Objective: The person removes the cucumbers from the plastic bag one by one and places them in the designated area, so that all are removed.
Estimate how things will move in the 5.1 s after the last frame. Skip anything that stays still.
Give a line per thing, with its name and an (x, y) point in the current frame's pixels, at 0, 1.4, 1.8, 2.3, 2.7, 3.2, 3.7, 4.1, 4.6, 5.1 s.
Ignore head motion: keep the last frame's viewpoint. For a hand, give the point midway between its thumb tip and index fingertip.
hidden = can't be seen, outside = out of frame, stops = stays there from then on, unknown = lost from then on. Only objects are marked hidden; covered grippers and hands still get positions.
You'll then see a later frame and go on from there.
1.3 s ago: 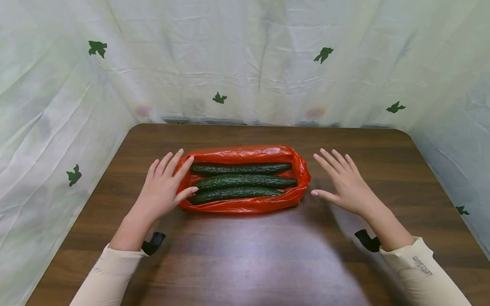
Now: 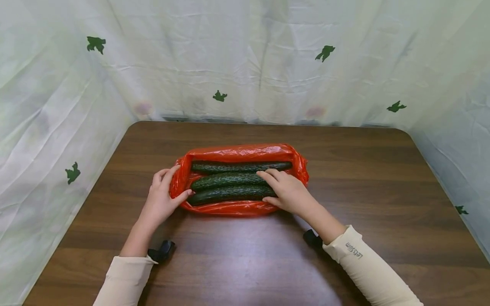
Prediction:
long dark green cucumber: (234, 194) (234, 191) (236, 183) (236, 177) (236, 174) (235, 172) (229, 162) (219, 147) (243, 132) (316, 141)
left hand: (178, 178) (175, 180) (175, 180) (172, 179) (168, 179) stops
right hand: (253, 186) (256, 187) (258, 179) (261, 174) (265, 172) (267, 172) (268, 170) (266, 162) (292, 147) (353, 154)

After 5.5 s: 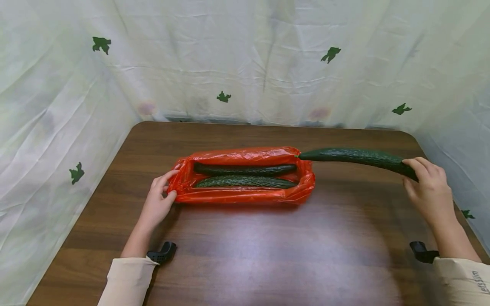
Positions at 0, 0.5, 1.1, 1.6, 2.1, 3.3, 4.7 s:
long dark green cucumber: (364, 157) (371, 167) (370, 176) (370, 176) (370, 175) (379, 177) (395, 183)
right hand: (397, 171) (399, 178) (388, 183) (382, 180) (352, 172) (340, 172) (298, 164)

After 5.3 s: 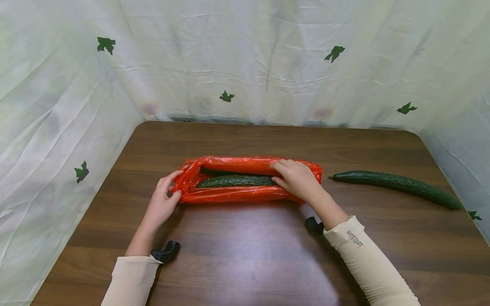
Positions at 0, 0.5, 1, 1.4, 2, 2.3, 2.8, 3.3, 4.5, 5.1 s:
bumpy green cucumber: (245, 180) (247, 182) (246, 182) (246, 182) (241, 176) (236, 172) (252, 161) (310, 161) (389, 193) (390, 193)
right hand: (264, 174) (260, 184) (261, 182) (261, 181) (260, 176) (261, 172) (284, 163) (336, 166) (412, 201) (400, 199)

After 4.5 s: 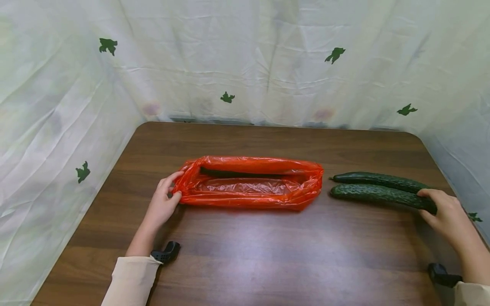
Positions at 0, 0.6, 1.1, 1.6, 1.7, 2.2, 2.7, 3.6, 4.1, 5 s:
right hand: (412, 203) (400, 200) (375, 183) (322, 171) (309, 171) (263, 181) (253, 180) (258, 170) (259, 172) (264, 177)

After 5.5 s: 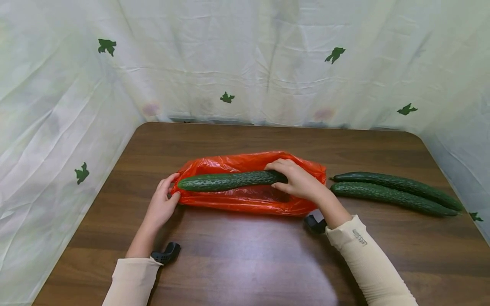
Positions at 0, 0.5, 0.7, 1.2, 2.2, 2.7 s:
green cucumber with pale tip: (236, 180) (229, 173) (229, 169) (252, 126) (395, 186) (396, 209)
right hand: (261, 178) (261, 171) (264, 169) (282, 154) (415, 197) (419, 218)

